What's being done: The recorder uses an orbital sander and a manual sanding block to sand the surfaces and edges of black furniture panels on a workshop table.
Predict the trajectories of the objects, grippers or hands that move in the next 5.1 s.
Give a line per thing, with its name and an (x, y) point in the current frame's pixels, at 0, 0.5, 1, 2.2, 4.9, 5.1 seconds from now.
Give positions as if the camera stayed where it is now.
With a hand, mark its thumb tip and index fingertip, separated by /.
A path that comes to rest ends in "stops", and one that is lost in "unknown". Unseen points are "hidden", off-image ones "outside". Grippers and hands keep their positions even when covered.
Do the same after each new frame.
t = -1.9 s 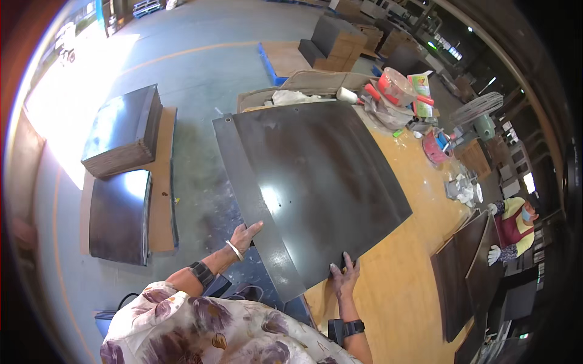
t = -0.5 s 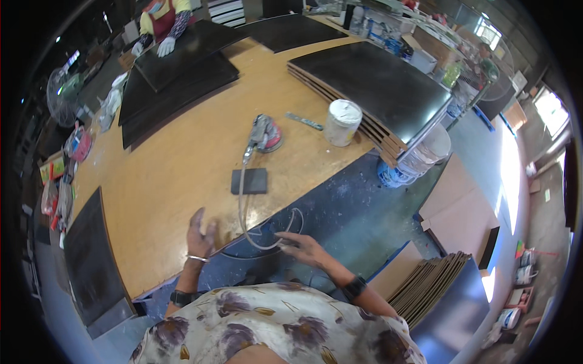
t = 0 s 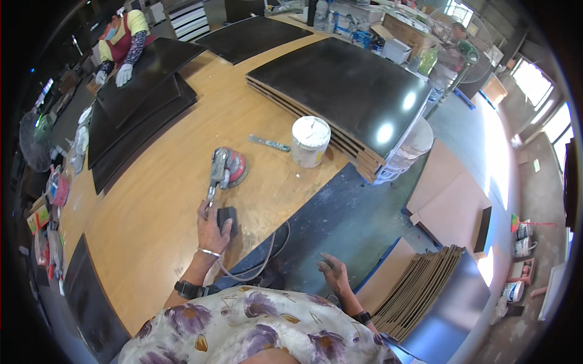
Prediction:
black furniture panel: (344, 91) (344, 91) (344, 91) (339, 97) (161, 241) (161, 239)
red orbital sander: (228, 168) (228, 168) (228, 168) (228, 168) (242, 176) (239, 173)
left hand: (228, 222)/(216, 201) (285, 221)/(284, 203) (354, 169)/(348, 169) (333, 141)/(336, 150) outside/(126, 359) outside/(125, 356)
right hand: (320, 262)/(321, 253) (323, 237)/(320, 227) (388, 215)/(384, 208) (396, 75)/(395, 69) (225, 183)/(222, 189) (213, 174)/(209, 182)

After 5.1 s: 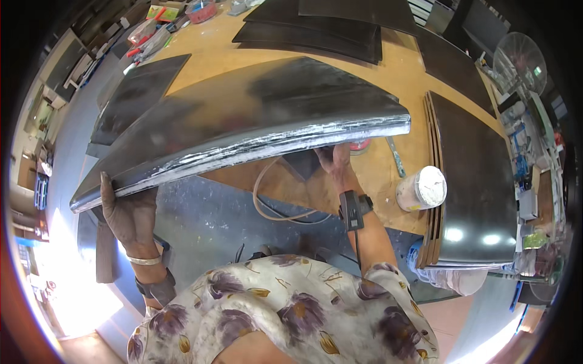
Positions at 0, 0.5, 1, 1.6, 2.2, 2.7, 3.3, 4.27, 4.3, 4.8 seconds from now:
black furniture panel: (251, 120) (250, 127) (251, 124) (247, 124) (236, 152) (243, 148) (240, 145) (166, 118) (166, 117) (142, 126)
red orbital sander: (355, 147) (388, 116) (415, 119) (414, 124) (414, 124) (417, 123) (407, 95) (253, 143) (248, 141) (93, 223)
dark gray sanding block: (302, 163) (302, 163) (302, 163) (363, 170) (380, 159) (368, 141) stops
left hand: (103, 177)/(116, 157) (108, 182)/(118, 167) (103, 181)/(116, 161) (133, 184)/(143, 168) (199, 223)/(205, 211) (198, 228)/(204, 222) (203, 219)/(211, 212) (195, 136)/(217, 112) (199, 138)/(221, 112) (164, 206)/(167, 155)
right hand: (338, 125)/(328, 126) (380, 121)/(383, 120) (403, 120)/(421, 121) (356, 175)/(365, 155) (378, 150)/(383, 143) (408, 121)/(429, 105) (428, 95)/(408, 92) (278, 202)/(301, 131) (277, 192)/(288, 113) (128, 254)/(82, 255)

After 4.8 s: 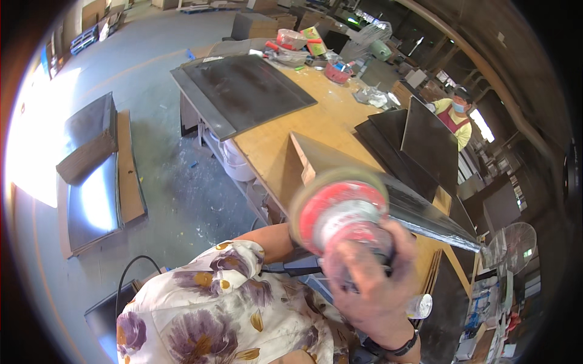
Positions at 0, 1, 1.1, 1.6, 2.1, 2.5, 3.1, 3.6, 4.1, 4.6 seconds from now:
black furniture panel: (396, 193) (377, 193) (377, 193) (388, 201) (380, 199) (373, 195) (382, 198) (379, 196) (374, 194) (359, 201)
red orbital sander: (346, 221) (397, 251) (415, 255) (350, 222) (459, 258) (419, 239) (425, 244) (458, 262) (458, 273) (388, 253)
left hand: (363, 245)/(390, 220) (385, 232)/(404, 225) (393, 222)/(409, 220) (360, 205)/(379, 209) (379, 205)/(393, 216) (356, 196)/(368, 201) (348, 197)/(362, 193) (324, 170)/(343, 180) (314, 167)/(330, 175) (306, 210)/(320, 213)
right hand: (336, 265)/(348, 247) (384, 281)/(415, 264) (404, 278)/(437, 263) (331, 258)/(343, 241) (452, 262)/(475, 258) (399, 256)/(427, 247) (412, 262)/(439, 254) (450, 266)/(471, 266) (452, 276)/(472, 275) (376, 274)/(396, 256)

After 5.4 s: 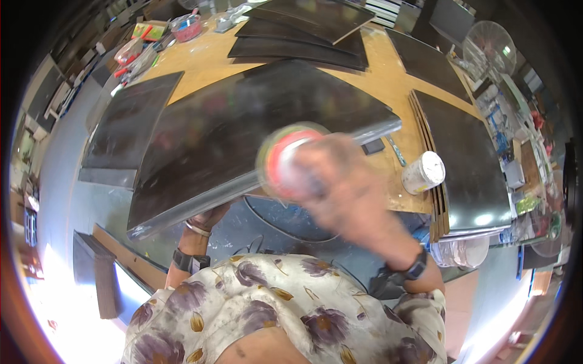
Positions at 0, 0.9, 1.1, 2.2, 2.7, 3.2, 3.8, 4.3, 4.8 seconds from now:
black furniture panel: (246, 132) (260, 116) (257, 122) (262, 111) (263, 111) (266, 100) (256, 114) (262, 114) (261, 116)
red orbital sander: (296, 164) (310, 163) (381, 132) (430, 114) (432, 116) (306, 143) (382, 122) (435, 120) (436, 116)
left hand: (202, 199)/(225, 182) (192, 183)/(211, 172) (193, 184)/(208, 172) (186, 172)/(192, 161) (182, 171)/(186, 156) (177, 171)/(190, 159) (180, 172)/(192, 162) (188, 171)/(192, 155) (183, 171)/(196, 156)
right hand: (308, 189)/(303, 158) (320, 188)/(329, 161) (383, 153)/(397, 123) (422, 126)/(452, 115) (424, 125)/(450, 113) (302, 183)/(312, 167) (383, 143)/(412, 119) (428, 127)/(454, 117) (430, 124)/(458, 112)

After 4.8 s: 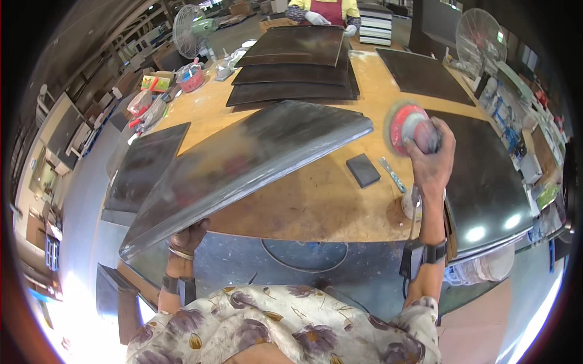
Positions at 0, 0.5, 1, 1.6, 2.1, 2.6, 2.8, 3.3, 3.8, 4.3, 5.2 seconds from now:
black furniture panel: (244, 164) (232, 174) (230, 162) (235, 170) (219, 171) (227, 163) (209, 153) (228, 147) hidden hidden (247, 188)
red orbital sander: (413, 131) (200, 225) (121, 290) (139, 272) (130, 281) (125, 276) (126, 265) (127, 270) (115, 270) (147, 252) (339, 224)
left hand: (180, 215)/(191, 203) (206, 223)/(219, 189) (198, 235)/(212, 203) (206, 249)/(221, 211) (180, 256)/(197, 222) (193, 228)/(204, 198) (184, 229)/(195, 195) (192, 222)/(205, 183) unknown
right hand: (409, 142)/(436, 120) (245, 238)/(215, 226) (160, 297)/(118, 274) (173, 277)/(133, 252) (164, 275)/(128, 263) (161, 275)/(125, 267) (174, 273)/(132, 279) (173, 282)/(139, 283) (159, 274)/(126, 275) (191, 253)/(145, 230) (349, 240)/(364, 189)

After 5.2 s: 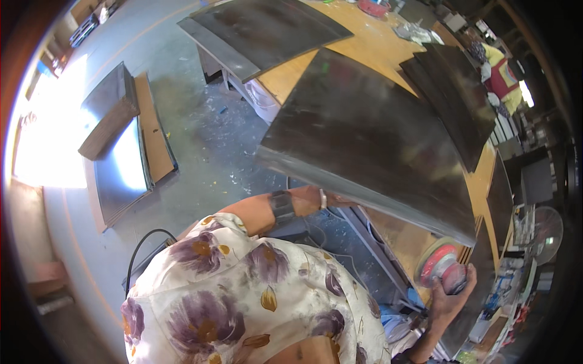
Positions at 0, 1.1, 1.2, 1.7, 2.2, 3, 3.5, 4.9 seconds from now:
black furniture panel: (369, 146) (357, 153) (357, 153) (357, 154) (355, 153) (357, 162) (353, 180) (357, 170)
red orbital sander: (445, 267) (464, 229) (463, 228) (466, 225) (466, 225) (466, 225) (466, 225) hidden
dark gray sanding block: hidden (430, 222) (430, 222) (427, 221) (422, 249) (340, 257) (291, 273) (256, 155)
left hand: (331, 197)/(339, 185) (269, 209)/(273, 209) (257, 207)/(262, 206) (244, 151)/(236, 150) (279, 134)/(267, 135) (283, 155)/(286, 160) (282, 152)/(281, 159) (354, 165)/(376, 156)
right hand: (437, 279)/(471, 264) (464, 222)/(479, 226) (463, 222)/(480, 225) (437, 205)/(452, 203) (440, 242)/(438, 232) (364, 263)/(354, 243) (314, 281)/(314, 262) (271, 158)/(296, 168)

